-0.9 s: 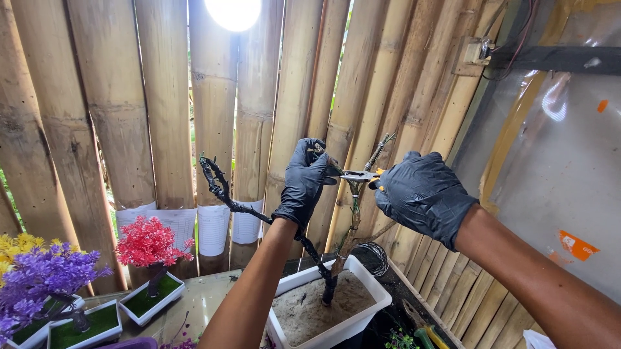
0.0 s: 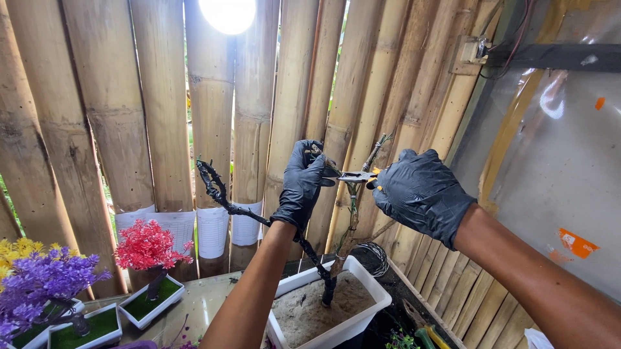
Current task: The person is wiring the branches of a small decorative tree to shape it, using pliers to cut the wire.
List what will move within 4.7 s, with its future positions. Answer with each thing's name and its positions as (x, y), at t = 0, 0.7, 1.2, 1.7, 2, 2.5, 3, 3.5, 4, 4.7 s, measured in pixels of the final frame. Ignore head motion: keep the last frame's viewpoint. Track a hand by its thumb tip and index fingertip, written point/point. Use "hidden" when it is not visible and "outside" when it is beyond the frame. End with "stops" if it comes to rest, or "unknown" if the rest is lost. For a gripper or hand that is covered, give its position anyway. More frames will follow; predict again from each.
yellow and black needle-nose pliers: (368, 176) (366, 172) (379, 169) (444, 342) outside outside outside outside stops
short white wire piece: hidden hidden hidden hidden hidden hidden outside outside outside (342, 330)
left hand: (327, 157)/(320, 149) (325, 155)/(319, 148) (322, 156)/(316, 155) (324, 157)/(319, 168) (368, 214)/(364, 225) outside outside outside outside (347, 340)/(353, 345)
right hand: (379, 198)/(394, 195) (376, 184)/(393, 184) (387, 180)/(404, 182) (453, 346)/outside outside outside outside outside outside outside

